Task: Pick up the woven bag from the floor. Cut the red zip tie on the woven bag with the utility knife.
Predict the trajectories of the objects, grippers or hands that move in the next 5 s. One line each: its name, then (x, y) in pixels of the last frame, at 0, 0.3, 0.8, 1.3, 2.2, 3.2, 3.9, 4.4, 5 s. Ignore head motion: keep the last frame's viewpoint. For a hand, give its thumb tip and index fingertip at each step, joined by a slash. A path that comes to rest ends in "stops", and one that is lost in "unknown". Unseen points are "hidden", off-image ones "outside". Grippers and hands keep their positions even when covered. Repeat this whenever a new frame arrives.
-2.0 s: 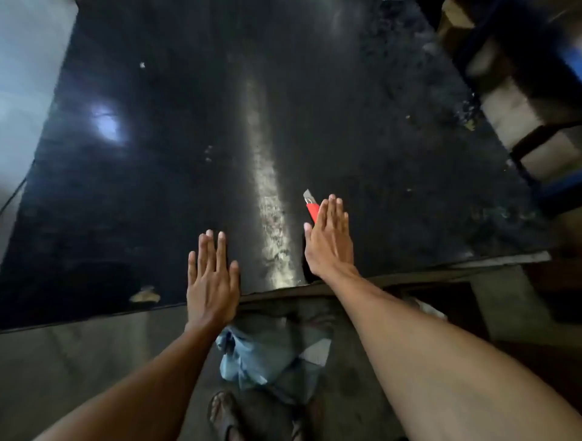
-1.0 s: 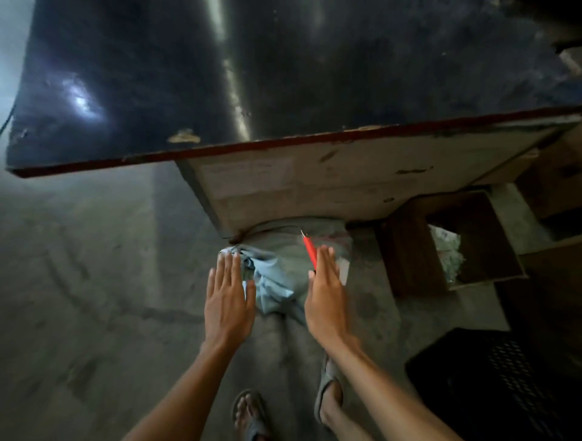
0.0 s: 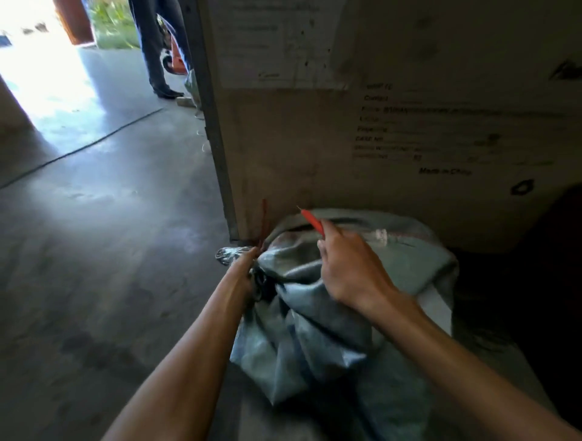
light blue-green woven bag: (341, 318) (352, 316) (433, 288) (438, 285) (410, 321) (389, 264) (440, 263) (442, 273) (444, 290)
red utility knife: (314, 222) (363, 166) (534, 117) outside outside (481, 220) (522, 220) (520, 219) (510, 222)
red zip tie: (264, 223) (260, 186) (343, 115) (426, 159) (435, 182) (406, 158) (445, 159) (440, 160) (445, 165)
left hand: (266, 247)/(276, 255) (269, 219)/(270, 200) (337, 128)/(365, 122) (426, 96)/(408, 121) (418, 122)/(403, 141) (358, 83)/(359, 82) (402, 79)/(398, 80) (401, 92)/(394, 93) (399, 109)/(417, 114)
right hand: (324, 242)/(316, 220) (368, 185)/(353, 171) (523, 150)/(523, 93) outside (498, 214)/outside (502, 231)/(470, 198) (537, 237)/(510, 196) (537, 236)/(524, 185) unknown

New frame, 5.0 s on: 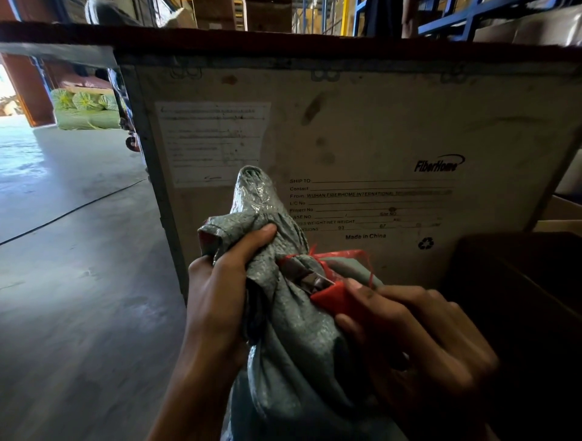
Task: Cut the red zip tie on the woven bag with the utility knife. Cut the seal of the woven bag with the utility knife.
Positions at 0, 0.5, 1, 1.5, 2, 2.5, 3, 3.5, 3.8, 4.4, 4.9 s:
light blue-green woven bag: (296, 350) (298, 357) (303, 353) (312, 348) (308, 343) (314, 345) (365, 369) (368, 369) (359, 362) (339, 377) (342, 374)
red utility knife: (341, 298) (341, 299) (348, 296) (355, 291) (361, 290) (356, 288) (491, 246) (434, 260) (413, 267) (401, 278) (394, 280)
red zip tie: (318, 256) (324, 257) (323, 249) (327, 246) (323, 244) (335, 248) (426, 292) (413, 312) hidden hidden hidden
left hand: (276, 231)/(285, 235) (275, 241)/(288, 244) (268, 236)/(284, 234) (278, 231)/(287, 232) (274, 224)/(280, 224) (277, 234)/(288, 234) (326, 267)/(328, 268) (369, 287)/(363, 279) (309, 248)/(356, 269) (310, 311)/(315, 267) (315, 319)/(331, 283)

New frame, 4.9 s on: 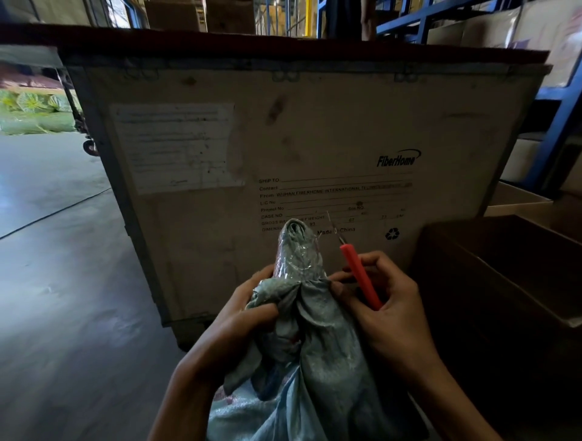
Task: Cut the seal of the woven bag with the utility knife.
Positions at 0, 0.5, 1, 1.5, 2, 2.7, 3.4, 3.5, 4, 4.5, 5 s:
light blue-green woven bag: (314, 364) (309, 353) (303, 357) (303, 355) (303, 358) (291, 370) (315, 376) (320, 372) (312, 379) (301, 385) (296, 388)
red utility knife: (357, 270) (349, 261) (333, 266) (329, 265) (326, 268) (304, 297) (348, 267) (359, 267) (364, 271) (338, 280) (342, 290)
left hand: (285, 314)/(301, 278) (271, 259)/(289, 267) (276, 254)/(285, 252) (275, 255)/(281, 249) (280, 251)/(280, 248) (254, 249)/(256, 250) (286, 268)/(292, 261) (304, 267)/(303, 260) (277, 295)/(278, 262) (253, 261)/(258, 320) (272, 257)/(260, 253)
right hand: (330, 286)/(342, 271) (339, 275)/(343, 267) (337, 277)/(330, 263) (337, 276)/(329, 263) (335, 280)/(328, 268) (311, 300)/(304, 288) (326, 285)/(330, 273) (332, 280)/(336, 268) (347, 287)/(346, 264) (331, 297)/(323, 266) (306, 299)/(324, 273)

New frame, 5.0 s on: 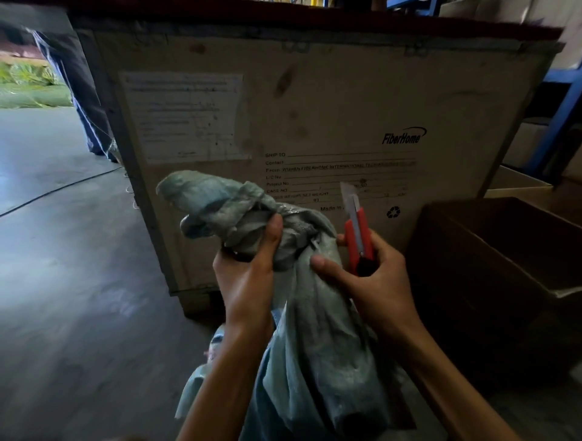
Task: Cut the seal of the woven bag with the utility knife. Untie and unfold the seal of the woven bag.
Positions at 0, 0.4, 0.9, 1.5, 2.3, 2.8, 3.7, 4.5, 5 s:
light blue-green woven bag: (305, 336) (298, 353) (302, 337) (318, 374) (310, 356) (330, 338) (324, 345) (311, 335) (321, 337)
red utility knife: (357, 234) (331, 254) (365, 246) (430, 388) outside stops
left hand: (285, 219)/(271, 219) (277, 228)/(291, 245) (286, 248)/(268, 238) (332, 298)/(303, 276) (319, 272)/(287, 243) (333, 275)/(304, 237) (336, 284)/(321, 284) (267, 245)/(266, 273) (302, 261)/(302, 257)
right hand: (316, 258)/(332, 238) (306, 281)/(306, 247) (333, 255)/(339, 247) (427, 397)/(437, 393) (341, 240)/(346, 236) (378, 219)/(370, 224) (382, 243)/(378, 237) (361, 261)/(346, 269) (350, 246)/(341, 250)

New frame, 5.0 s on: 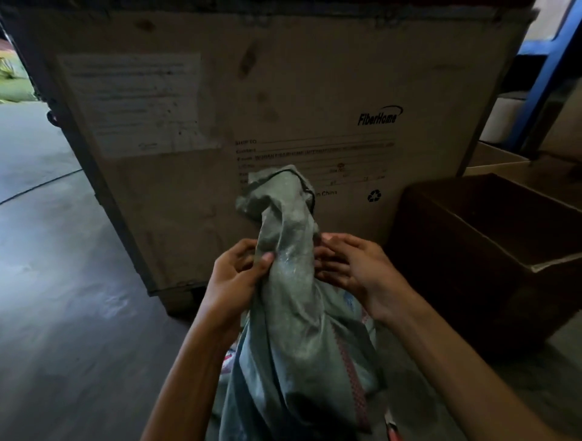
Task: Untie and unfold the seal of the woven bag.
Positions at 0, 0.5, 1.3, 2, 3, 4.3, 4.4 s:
light blue-green woven bag: (296, 332) (287, 314) (294, 323) (285, 326) (286, 324) (305, 327) (300, 325)
left hand: (273, 254)/(274, 249) (235, 246)/(239, 245) (265, 223)/(300, 233) (257, 243)/(255, 263) (283, 262)/(277, 221) (259, 250)/(276, 242) (283, 245)/(290, 246)
right hand: (322, 235)/(314, 239) (331, 230)/(324, 244) (307, 236)/(300, 236) (337, 225)/(337, 227) (309, 241)/(310, 248) (345, 236)/(333, 218) (331, 241)/(320, 221)

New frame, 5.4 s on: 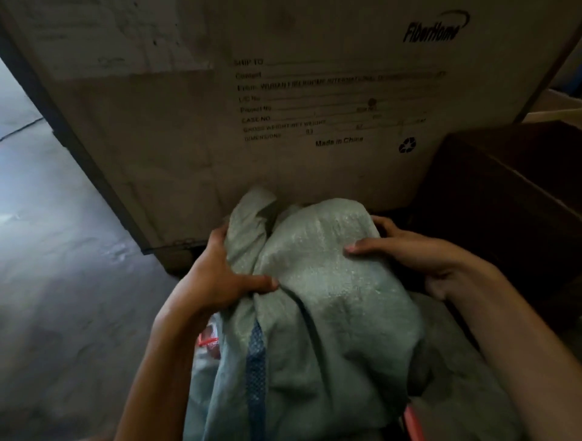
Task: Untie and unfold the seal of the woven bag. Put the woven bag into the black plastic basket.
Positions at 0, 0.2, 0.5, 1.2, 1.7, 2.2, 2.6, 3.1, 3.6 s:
light blue-green woven bag: (309, 323) (305, 296) (295, 225) hidden hidden hidden hidden outside hidden
left hand: (280, 279)/(234, 229) (269, 249)/(215, 245) (248, 206)/(236, 184) unknown
right hand: (340, 250)/(348, 223) (346, 249)/(342, 251) (353, 225)/(355, 222) unknown

